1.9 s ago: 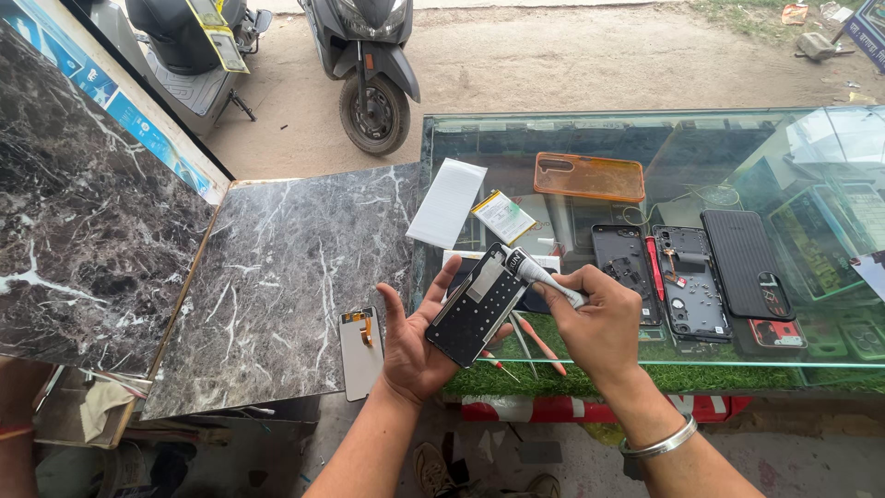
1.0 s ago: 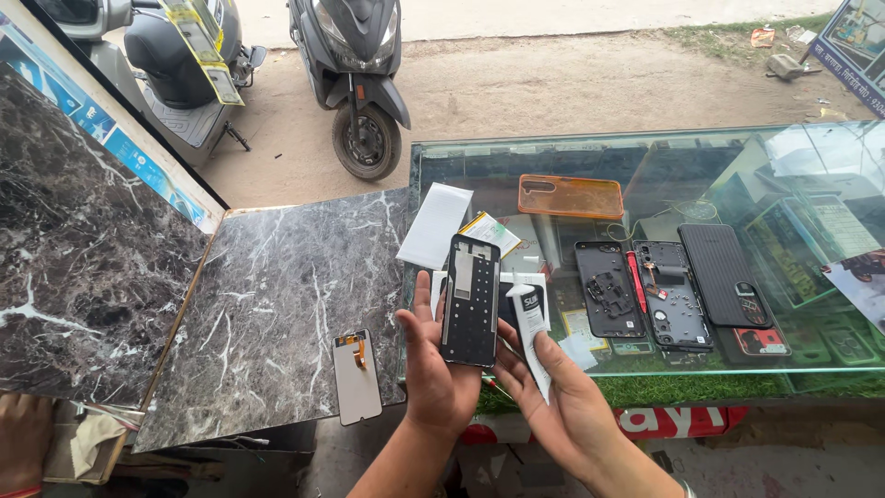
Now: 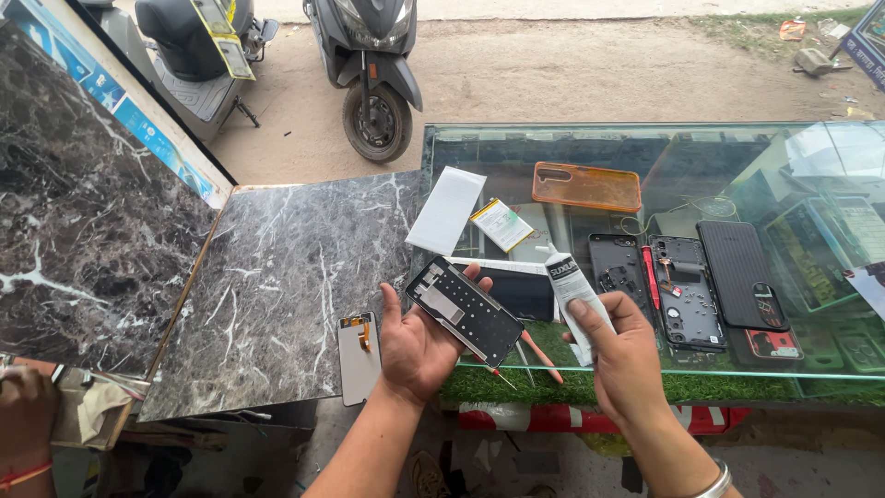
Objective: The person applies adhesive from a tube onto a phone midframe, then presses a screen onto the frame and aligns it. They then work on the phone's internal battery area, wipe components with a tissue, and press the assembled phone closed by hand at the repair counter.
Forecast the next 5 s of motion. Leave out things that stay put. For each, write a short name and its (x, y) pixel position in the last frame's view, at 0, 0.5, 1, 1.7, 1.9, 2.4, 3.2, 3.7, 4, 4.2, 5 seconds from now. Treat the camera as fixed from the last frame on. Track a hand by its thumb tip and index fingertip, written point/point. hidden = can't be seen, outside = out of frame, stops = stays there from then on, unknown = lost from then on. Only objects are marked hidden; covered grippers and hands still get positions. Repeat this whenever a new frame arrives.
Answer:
white adhesive tube: (577, 300) (473, 315) (461, 318) (461, 316) (459, 316) (460, 317) (470, 309) (476, 305) (479, 300) stops
left hand: (376, 282)/(459, 265) (394, 287)/(460, 266) stops
right hand: (579, 304)/(581, 307) (479, 328)/(491, 317) (472, 329)/(486, 320) (469, 328)/(487, 322) (468, 330)/(485, 323) (468, 330)/(488, 326) (475, 321)/(491, 318) (480, 316)/(494, 313) (482, 311)/(498, 306) stops

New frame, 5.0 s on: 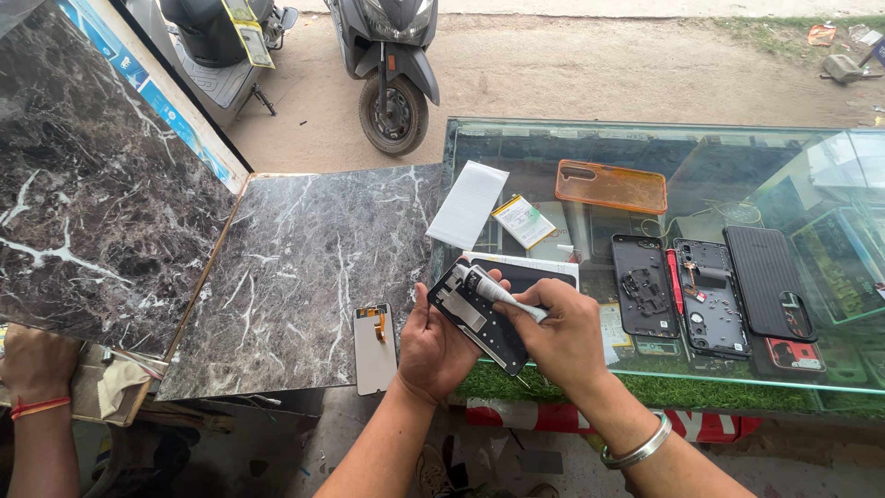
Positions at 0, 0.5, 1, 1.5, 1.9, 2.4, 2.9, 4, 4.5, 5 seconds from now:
black phone midframe: (480, 315) (481, 315) (480, 315) (481, 315) (485, 315) (516, 306) (530, 312) (489, 305) stops
white adhesive tube: (499, 295) (501, 293) (501, 293) (505, 293) (556, 303) (607, 312) (613, 264) (554, 293) (553, 288) (549, 287)
left hand: (416, 280)/(472, 257) (416, 281)/(472, 260) (416, 280)/(473, 259) (418, 281)/(475, 263) (415, 281)/(466, 258) (404, 292)/(479, 255) (403, 296)/(481, 296) (396, 293)/(482, 272) stops
right hand: (502, 305)/(519, 301) (504, 305)/(519, 302) (502, 305)/(519, 302) (506, 304)/(522, 303) (557, 310)/(562, 314) (618, 319)/(592, 295) (629, 262)/(594, 248) (551, 303)/(565, 300) (550, 296)/(563, 293) (548, 298)/(560, 295)

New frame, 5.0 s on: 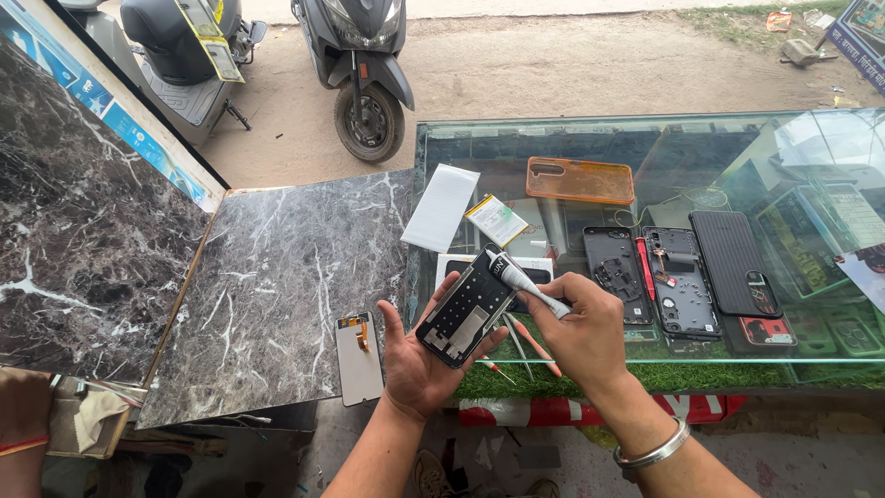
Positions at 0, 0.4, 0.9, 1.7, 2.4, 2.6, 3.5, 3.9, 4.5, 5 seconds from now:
white adhesive tube: (526, 284) (527, 284) (524, 287) (523, 289) (519, 295) (518, 296) (512, 305) (513, 301) (505, 312) (504, 312)
right hand: (524, 295)/(537, 291) (527, 295)/(537, 291) (524, 299)/(536, 296) (525, 299)/(536, 299) (522, 306)/(534, 303) (519, 311)/(534, 307) (518, 316)/(528, 313) (515, 313)/(531, 311) (510, 321)/(526, 320) (511, 324)/(524, 322)

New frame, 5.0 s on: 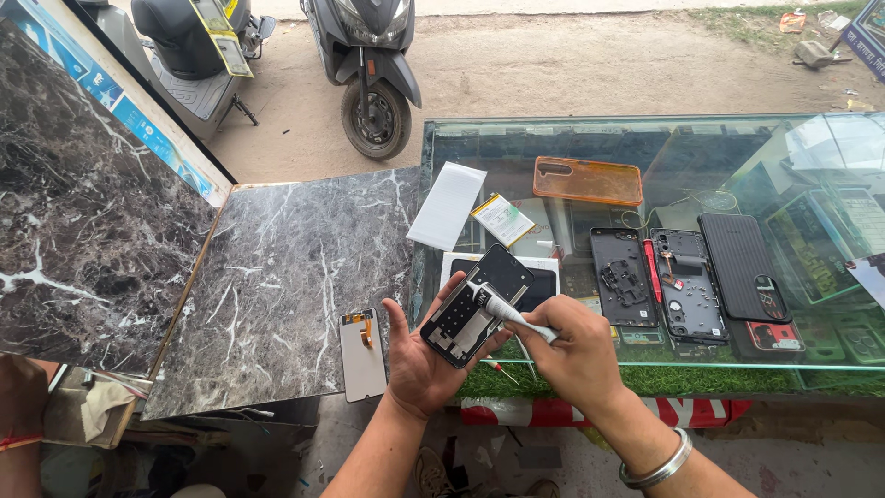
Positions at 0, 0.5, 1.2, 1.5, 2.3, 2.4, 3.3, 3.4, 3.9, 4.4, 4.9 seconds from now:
white adhesive tube: (509, 311) (511, 310) (504, 319) (502, 324) (498, 329) (501, 323) (493, 335) (493, 334) (491, 341) (489, 341) (482, 351)
right hand: (516, 324)/(529, 322) (515, 323)/(531, 320) (511, 332)/(523, 330) (514, 336)/(525, 333) (506, 341)/(519, 338) (509, 336)/(520, 331) (499, 345)/(513, 344) (500, 346)/(513, 343) (496, 352)/(511, 348) (493, 352)/(504, 348) (487, 362)/(497, 355)

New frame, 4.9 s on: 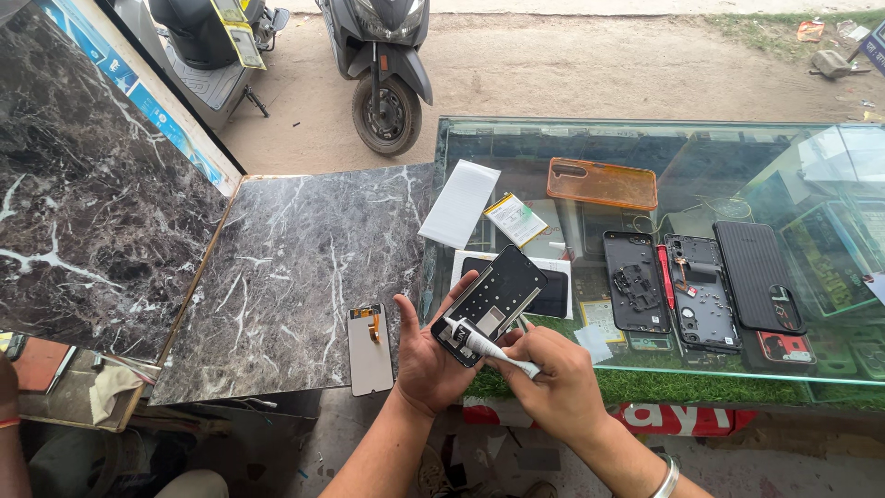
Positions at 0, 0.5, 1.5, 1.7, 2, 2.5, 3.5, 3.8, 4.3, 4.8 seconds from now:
black phone midframe: (488, 306) (489, 306) (491, 306) (491, 305) (490, 306) (491, 305) (480, 298) (463, 305) (435, 358) (344, 413)
white adhesive tube: (491, 350) (488, 352) (480, 355) (479, 354) (480, 355) (482, 354) (593, 347) (643, 348) (640, 350) (589, 354)
left hand: (391, 294)/(476, 272) (392, 293)/(477, 272) (391, 295)/(478, 272) (391, 294)/(477, 272) (390, 295)/(477, 272) (393, 293)/(478, 272) (418, 294)/(462, 266) (419, 320)/(441, 278) (399, 399)/(411, 340) (303, 465)/(316, 400)
right hand: (495, 362)/(506, 355) (490, 364)/(503, 360) (485, 368)/(501, 364) (486, 369)/(503, 367) (486, 371)/(503, 366) (487, 367)/(502, 363) (598, 364)/(583, 325) (608, 360)/(595, 322) (606, 354)/(605, 317) (563, 351)/(554, 305)

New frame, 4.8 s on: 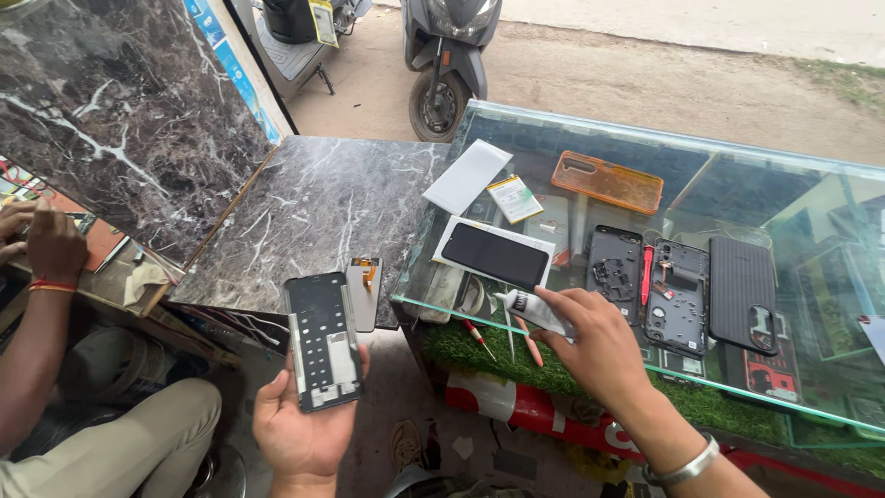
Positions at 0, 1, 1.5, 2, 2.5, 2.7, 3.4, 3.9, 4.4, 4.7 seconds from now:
black phone midframe: (324, 340) (430, 228) stops
white adhesive tube: (536, 313) (509, 299) stops
small white tube cap: (548, 227) (551, 227) (471, 282) (464, 304) (468, 306) stops
left hand: (277, 371)/(302, 324) (389, 227)/(419, 202) stops
right hand: (538, 335)/(539, 289) (559, 244)/(555, 227) (490, 311)/(470, 281) (475, 321)/(475, 297) (475, 320)/(474, 306) (481, 320)/(478, 305) (477, 322)/(475, 308) (477, 322)/(477, 308) (478, 322)/(471, 311) (478, 322)/(466, 310)

